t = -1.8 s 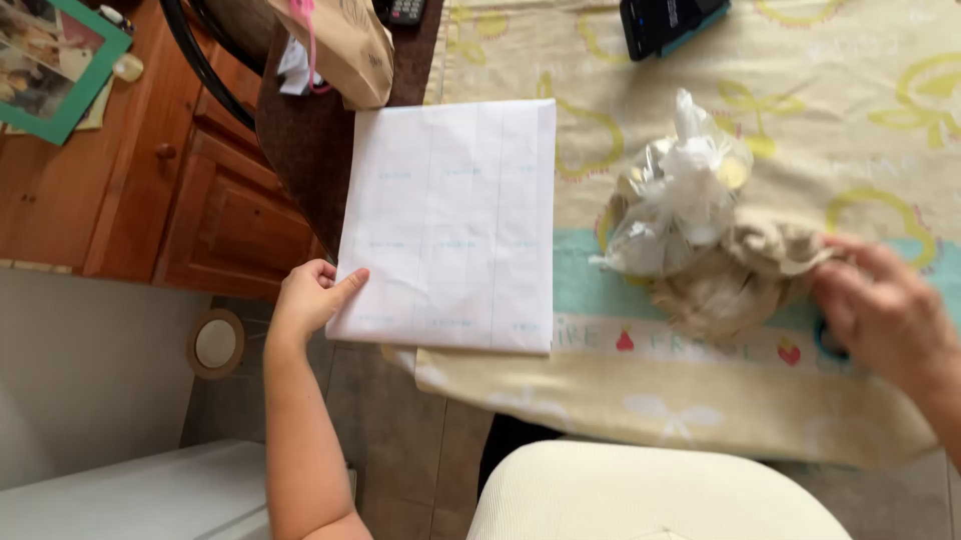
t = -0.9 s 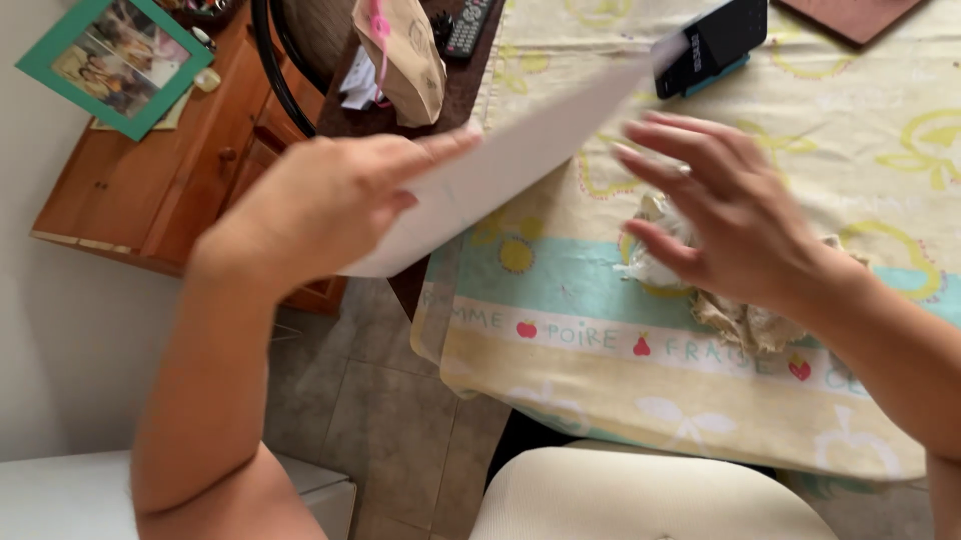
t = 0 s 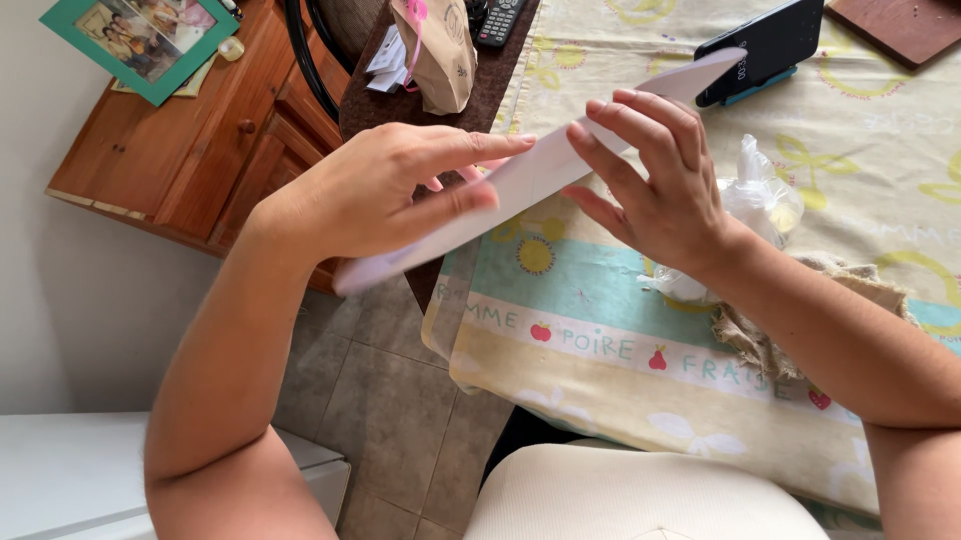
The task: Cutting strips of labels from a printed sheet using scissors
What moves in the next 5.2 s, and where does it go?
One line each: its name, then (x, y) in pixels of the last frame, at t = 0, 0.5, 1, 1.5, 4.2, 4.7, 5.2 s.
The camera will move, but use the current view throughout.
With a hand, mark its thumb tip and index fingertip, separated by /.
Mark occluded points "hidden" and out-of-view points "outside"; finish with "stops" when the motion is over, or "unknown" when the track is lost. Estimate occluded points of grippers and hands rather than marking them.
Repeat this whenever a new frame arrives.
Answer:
white paper sleeve: (533, 177) (540, 209) (604, 281) (612, 279) (442, 164) stops
printed sheet of round labels: hidden hidden (566, 260) (588, 265) (959, 271) (948, 278) (773, 237)
knotted clear plastic bag: (751, 202) (751, 202) (751, 202) (751, 202) (751, 202) (705, 185) (500, 130)
left hand: (491, 197)/(533, 144) (513, 202)/(505, 216) (507, 231)/(491, 256) (534, 253)/(510, 284) (560, 206)/(529, 168) (657, 170)/(652, 176) (504, 130)/(478, 102)
right hand: (560, 181)/(574, 128) (568, 186)/(574, 162) (627, 352)/(612, 342) (599, 285)/(599, 296) outside outside (903, 233)/(902, 206)

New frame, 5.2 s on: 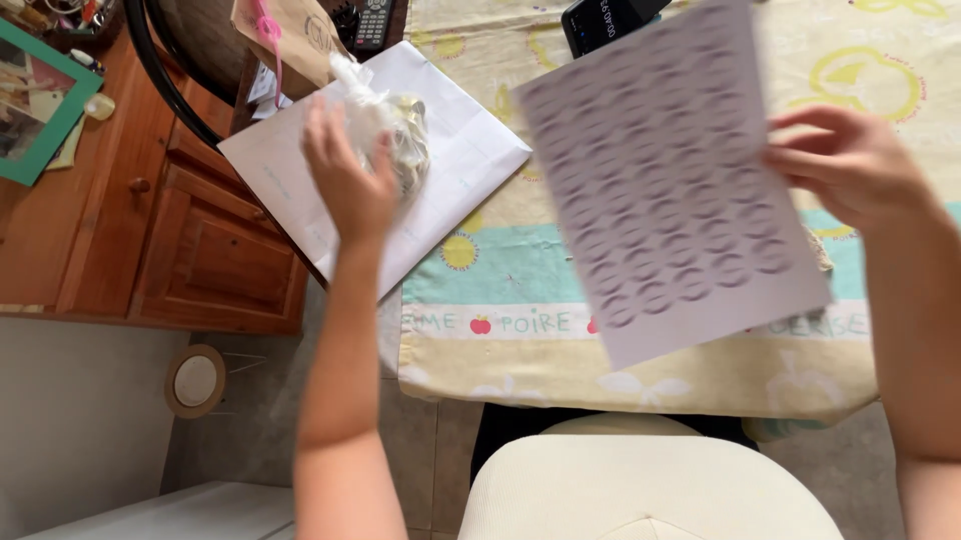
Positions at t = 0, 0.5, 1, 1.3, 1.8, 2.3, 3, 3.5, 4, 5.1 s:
printed sheet of round labels: (673, 183) (537, 224) (521, 214) (525, 218) (537, 232) (567, 241) (488, 187) (491, 184) (413, 145) (446, 164)
beige rag: (818, 252) (718, 250) (824, 91) (874, 79) stops
blue-handled scissors: (781, 272) (781, 272) (781, 272) (781, 272) (786, 268) (713, 229) (687, 105) (702, 116) (649, 223) (623, 231)
left hand: (389, 137)/(356, 114) (481, 277)/(487, 281) (474, 278)/(480, 273) (478, 281)/(485, 280) (524, 313)/(531, 293) (582, 312)/(592, 316) (572, 272)/(569, 270) (578, 256)/(603, 247) (535, 185)/(563, 186) (555, 212)/(587, 217)
right hand: (778, 153)/(773, 129) (708, 255)/(674, 188) (804, 155)/(811, 112) (784, 308)/(823, 292) (802, 285)/(816, 277) (702, 260)/(705, 260) (668, 152)/(661, 131) (675, 158)/(689, 141) (649, 246)/(635, 253) (622, 256)/(624, 277)

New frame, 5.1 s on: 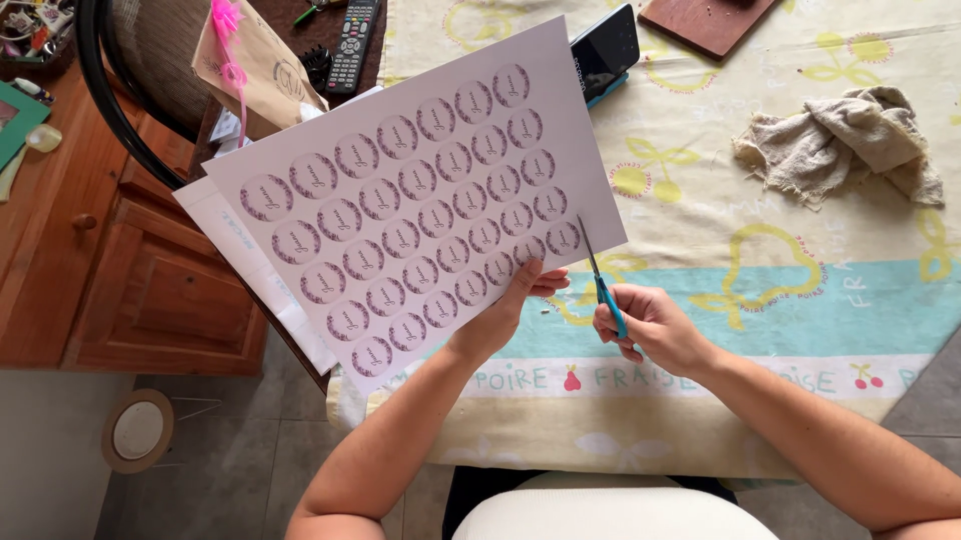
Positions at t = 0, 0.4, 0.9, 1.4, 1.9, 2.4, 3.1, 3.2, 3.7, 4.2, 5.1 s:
printed sheet of round labels: (420, 213) (440, 207) (465, 211) (471, 221) (422, 201) (493, 218) (479, 239) (487, 239) (500, 249) (516, 258) (537, 265)
blue-handled scissors: (601, 285) (604, 280) (618, 276) (624, 278) (636, 321) (635, 275) (625, 242) (631, 249) (646, 241) (667, 231) (713, 206)
left hand: (532, 264)/(563, 268) (544, 271)/(574, 279) (560, 284)/(590, 298) (569, 298)/(601, 311) (532, 271)/(561, 283) (568, 310)/(598, 326) (577, 309)/(610, 317) (580, 314)/(612, 326) (588, 327)/(616, 341) (598, 342)/(624, 357) (607, 352)/(629, 370)
right hand: (599, 307)/(601, 328) (600, 303)/(603, 323) (605, 294)/(606, 313) (612, 296)/(614, 316) (646, 342)/(647, 365) (627, 294)/(620, 314) (615, 274)/(609, 289) (618, 271)/(611, 286) (631, 264)/(623, 280) (648, 254)/(636, 269) (693, 233)/(676, 250)

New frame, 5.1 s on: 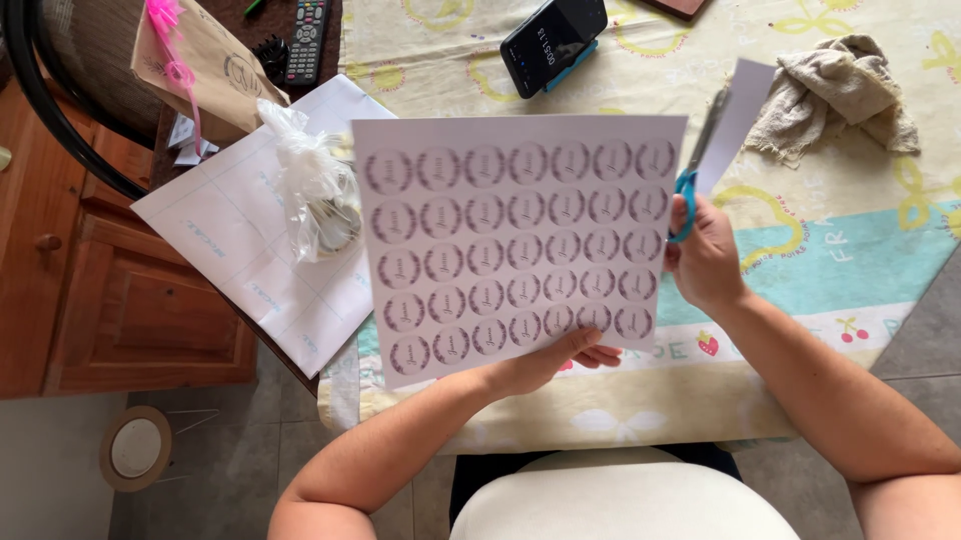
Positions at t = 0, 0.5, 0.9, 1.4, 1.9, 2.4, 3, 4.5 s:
printed sheet of round labels: (518, 247) (478, 220) (359, 217) (399, 224) (396, 225) (393, 224) (425, 215) (444, 198)
blue-handled scissors: (691, 172) (685, 220) (612, 265) (581, 290) (580, 287) (580, 286) (582, 283) (599, 274)
left hand: (595, 330)/(619, 345) (582, 321)/(586, 294) (510, 267)/(529, 258) (529, 304)/(552, 265) (530, 293)/(553, 266) (531, 280)/(552, 260) (532, 290)/(561, 278) (543, 293)/(558, 286)
right hand: (672, 202)/(657, 220) (630, 253)/(637, 238) (605, 292)/(597, 303) (576, 320)/(582, 332) (579, 318)/(586, 333) (576, 314)/(592, 338) (575, 307)/(590, 335) (586, 299)/(599, 323)

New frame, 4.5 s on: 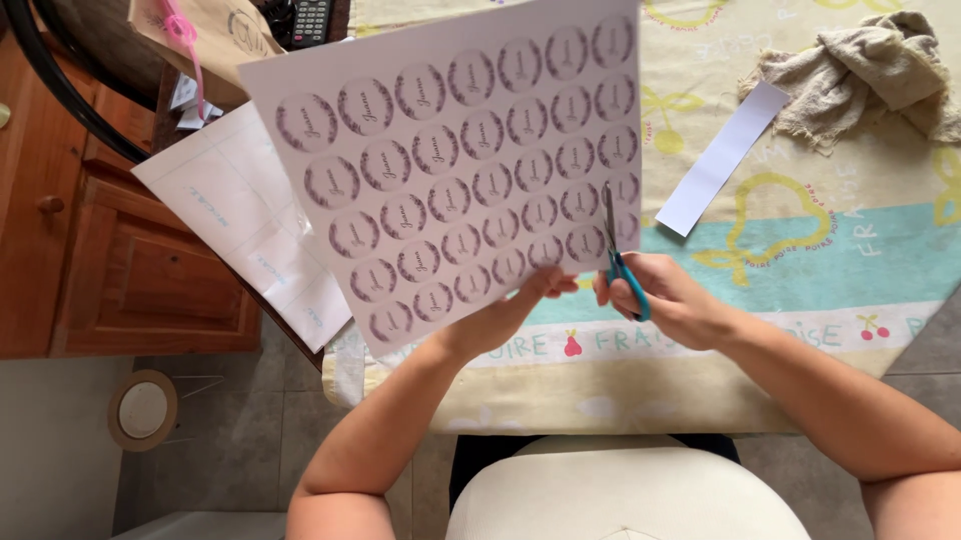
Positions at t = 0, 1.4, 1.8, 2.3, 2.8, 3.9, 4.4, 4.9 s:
printed sheet of round labels: (458, 172) (488, 191) (483, 191) (493, 195) (530, 156) (535, 178) (548, 187) (557, 194)
blue-handled scissors: (617, 258) (627, 237) (625, 234) (631, 228) (663, 215) (673, 200) (681, 191) (694, 185)
left hand: (556, 276)/(571, 269) (576, 285)/(604, 283) (574, 284)/(602, 285) (577, 293)/(607, 294) (565, 295)/(579, 283) (564, 285)/(591, 300) (573, 298)/(599, 313) (579, 303)/(602, 323)
right hand: (602, 283)/(613, 309) (614, 264)/(619, 286) (613, 262)/(619, 289) (617, 257)/(625, 283) (649, 246)/(646, 259) (656, 232)/(636, 236) (660, 227)/(642, 236) (666, 221)/(650, 233)

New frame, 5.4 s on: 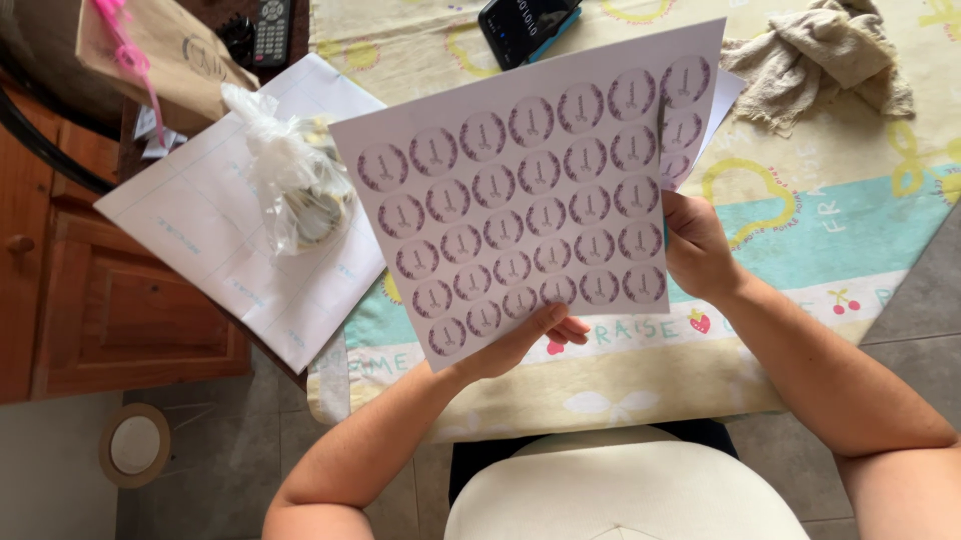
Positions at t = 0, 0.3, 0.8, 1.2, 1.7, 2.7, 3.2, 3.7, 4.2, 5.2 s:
printed sheet of round labels: (526, 198) (522, 214) (515, 213) (522, 219) (524, 225) (418, 181) (418, 183) (414, 180) (433, 174) (458, 179)
blue-handled scissors: (662, 165) (672, 179) (662, 180) (666, 175) (686, 166) (584, 265) (582, 263) (581, 263) (584, 256) (595, 246)
left hand: (561, 309)/(586, 326) (558, 316)/(585, 334) (564, 313)/(584, 341) (566, 316)/(584, 347) (568, 322)/(583, 351) (510, 257)/(537, 250) (511, 258)/(540, 253) (508, 256)/(541, 257) (519, 264)/(553, 271) (538, 279)/(567, 284)
right hand: (642, 215)/(631, 225) (648, 208)/(637, 222) (648, 213)/(624, 220) (648, 212)/(623, 209) (659, 207)/(637, 202) (578, 288)/(596, 306) (580, 284)/(598, 306) (581, 287)/(599, 312) (582, 284)/(598, 310) (586, 273)/(601, 304)

